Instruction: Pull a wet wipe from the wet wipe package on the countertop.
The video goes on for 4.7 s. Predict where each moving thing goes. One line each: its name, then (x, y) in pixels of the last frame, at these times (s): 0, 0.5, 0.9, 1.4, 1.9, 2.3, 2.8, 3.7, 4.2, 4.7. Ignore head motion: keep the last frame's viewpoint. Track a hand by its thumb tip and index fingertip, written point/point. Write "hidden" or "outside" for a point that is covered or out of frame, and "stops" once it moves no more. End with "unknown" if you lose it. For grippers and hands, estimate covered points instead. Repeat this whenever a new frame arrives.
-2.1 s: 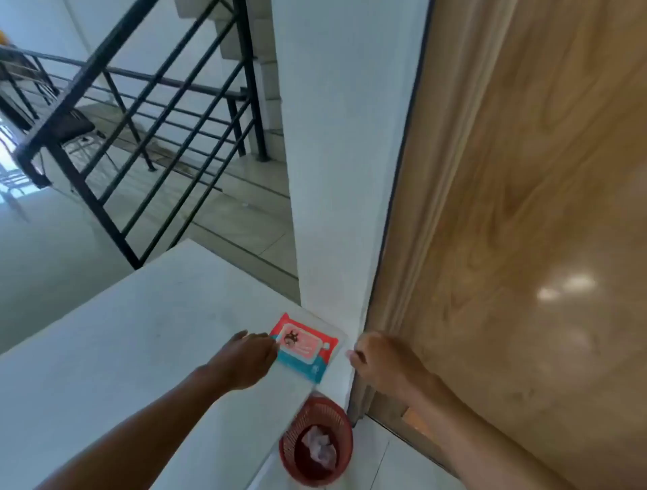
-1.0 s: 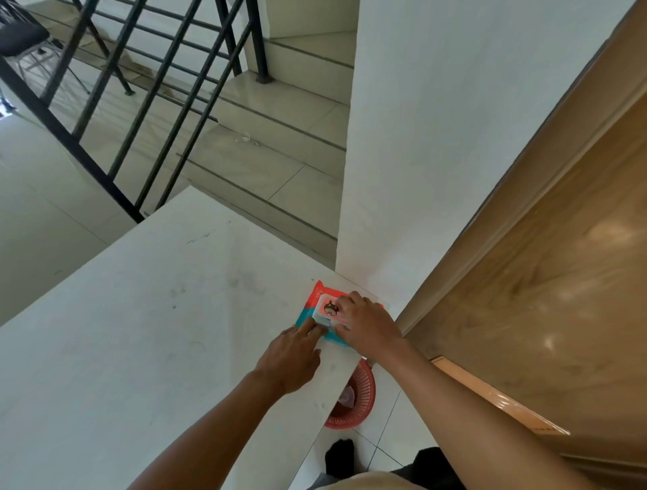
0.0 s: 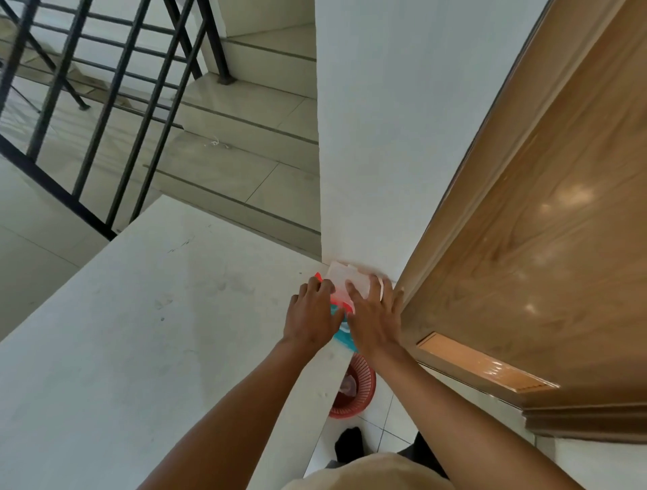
white wet wipe: hidden hidden hidden hidden (334, 295) (367, 308) hidden hidden hidden (402, 319)
left hand: (348, 304)/(332, 284) (339, 305)/(335, 289) (318, 292)/(320, 293) (318, 289)/(320, 291) (321, 295)/(324, 292) (337, 322)/(332, 297) (340, 328)/(334, 297) (326, 310)/(321, 294) (336, 323)/(332, 299) (406, 295)/(396, 291)
right hand: (334, 309)/(348, 277) (343, 317)/(345, 297) (334, 316)/(332, 299) (333, 306)/(336, 306) (344, 281)/(346, 281) (362, 275)/(359, 278) (359, 334)/(348, 308) (357, 323)/(352, 315) (356, 334)/(349, 315) (407, 297)/(397, 280)

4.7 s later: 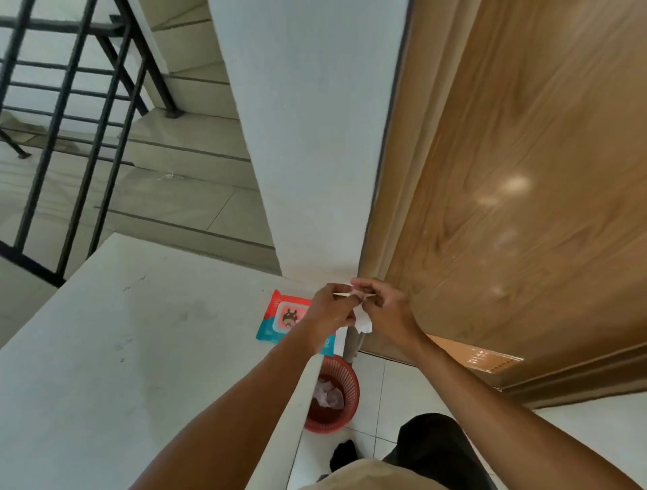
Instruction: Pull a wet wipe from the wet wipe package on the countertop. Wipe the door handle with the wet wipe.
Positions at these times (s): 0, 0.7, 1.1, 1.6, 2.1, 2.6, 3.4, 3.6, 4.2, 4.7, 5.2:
white wet wipe: (361, 316) (511, 284) (630, 286) outside outside outside outside outside outside outside outside
left hand: (361, 293)/(353, 291) (526, 268)/(531, 270) (645, 262)/(622, 262) outside outside outside outside outside outside outside outside
right hand: (363, 295)/(352, 281) (515, 275)/(514, 269) (627, 276)/(630, 282) outside outside outside outside outside outside outside outside

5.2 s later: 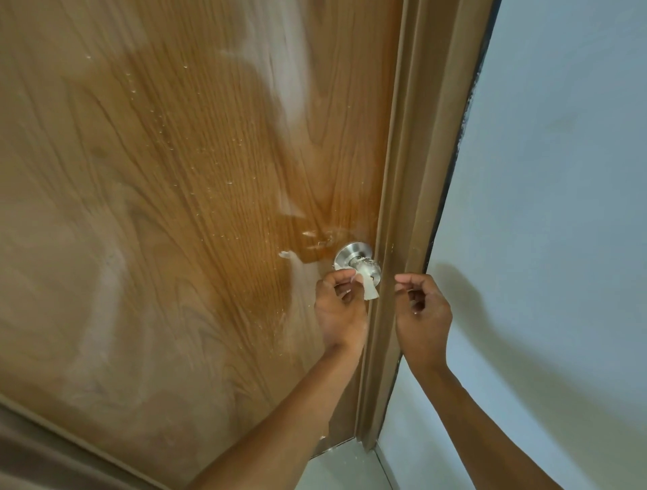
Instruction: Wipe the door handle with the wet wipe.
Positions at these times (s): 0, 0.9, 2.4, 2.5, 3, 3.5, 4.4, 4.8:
white wet wipe: (368, 282) (367, 276) (368, 298) (375, 306) (380, 288) (360, 292) (353, 271) (352, 290)
left hand: (356, 275)/(350, 271) (358, 278)/(361, 264) (363, 292)/(359, 285) (370, 299)/(368, 292) (359, 285)/(348, 267) (351, 281)/(345, 259) (342, 269)/(344, 261) (349, 274)/(361, 277)
right hand: (399, 285)/(397, 277) (400, 266)/(419, 238) (399, 271)/(418, 235) (390, 289)/(396, 258) (386, 283)/(388, 274) (360, 282)/(365, 279) (354, 269)/(360, 260) (355, 281)/(360, 263)

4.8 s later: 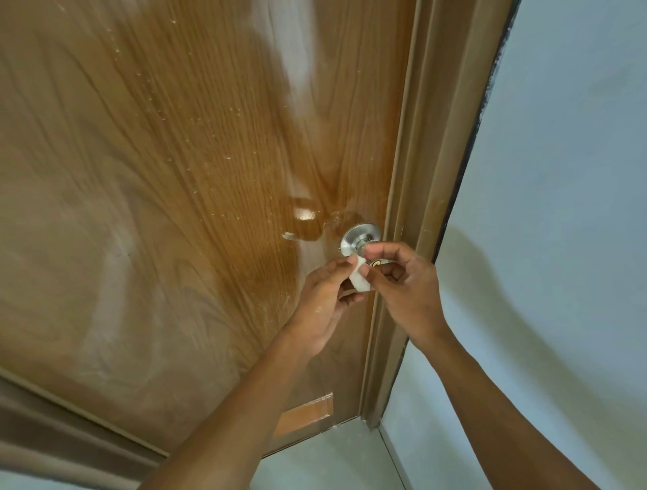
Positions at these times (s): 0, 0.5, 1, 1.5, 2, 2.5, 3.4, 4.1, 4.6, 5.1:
white wet wipe: (359, 275) (369, 285) (358, 255) (366, 263) (368, 261) (366, 255) (375, 266) (385, 270) (377, 250) (365, 254)
left hand: (356, 258)/(368, 261) (369, 261)/(364, 272) (349, 257)/(347, 254) (350, 262)/(357, 257) (353, 269)/(362, 250) (347, 254)/(362, 233) (345, 258)/(362, 244) (342, 261)/(358, 243) (343, 259)/(360, 243) (341, 254)/(359, 240)
right hand: (362, 266)/(367, 246) (360, 277)/(360, 262) (347, 246)/(354, 233) (362, 258)/(359, 243) (368, 268)/(366, 242) (358, 268)/(360, 231) (361, 294)/(383, 248) (425, 251)/(378, 255) (389, 243)/(373, 232) (365, 262)/(365, 235)

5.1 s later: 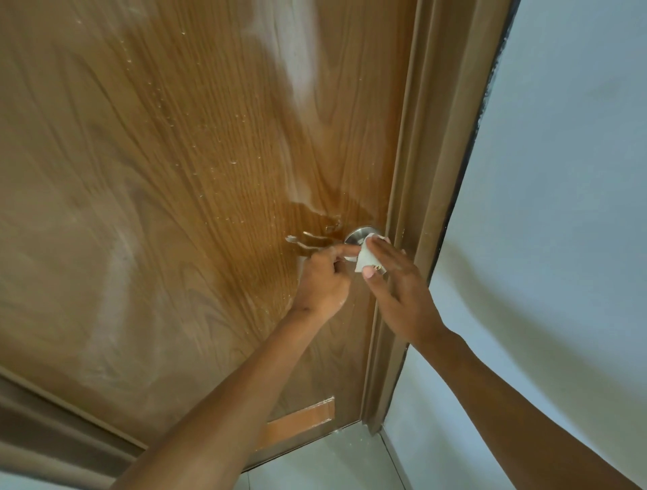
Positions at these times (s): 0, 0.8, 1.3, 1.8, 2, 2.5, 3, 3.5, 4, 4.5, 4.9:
white wet wipe: (367, 257) (364, 245) (380, 279) (358, 261) (359, 245) (358, 268) (387, 236) (388, 261) (379, 257) (369, 254) (360, 250)
left hand: (344, 257)/(361, 243) (359, 248)/(365, 243) (362, 267)/(365, 260) (361, 248)/(363, 239) (352, 246)/(357, 239) (348, 267)/(347, 254) (352, 264)/(350, 253) (363, 256)/(362, 249) (360, 255)/(363, 248) (358, 255)/(356, 249) (353, 252)/(353, 243)
right hand: (367, 264)/(367, 238) (405, 211)/(443, 162) (411, 214)/(441, 166) (410, 214)/(440, 168) (410, 214)/(438, 169) (354, 277)/(353, 247) (382, 230)/(377, 225) (378, 236)/(368, 240) (370, 235)/(368, 224) (352, 225)/(360, 215) (343, 240)/(340, 226)

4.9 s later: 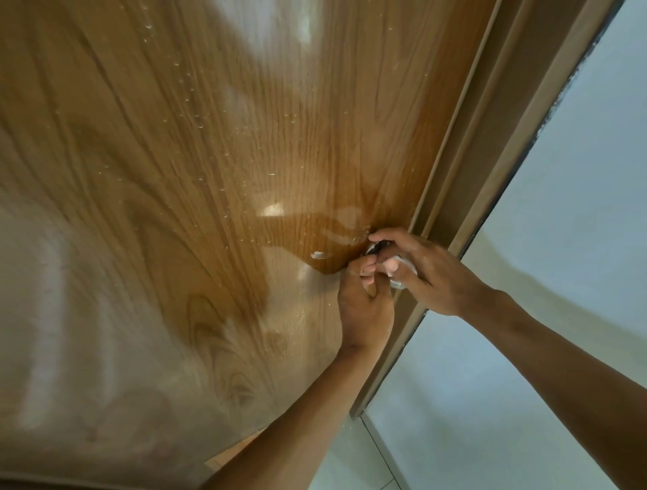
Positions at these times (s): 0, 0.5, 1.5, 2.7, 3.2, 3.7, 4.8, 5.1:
white wet wipe: (402, 267) (392, 269) (385, 279) (404, 278) (430, 287) (435, 300) (405, 278) (401, 280)
left hand: (385, 265)/(383, 254) (375, 266)/(383, 259) (377, 271)/(381, 270) (409, 260)/(415, 256) (401, 276)/(407, 261) (427, 283)/(427, 268) (382, 269)/(384, 256) (384, 266)/(388, 258)
right hand: (387, 258)/(371, 237) (407, 258)/(399, 242) (402, 261)/(398, 244) (411, 268)/(411, 243) (429, 284)/(422, 267) (436, 269)/(424, 267) (415, 274)/(425, 264) (408, 266)/(412, 250)

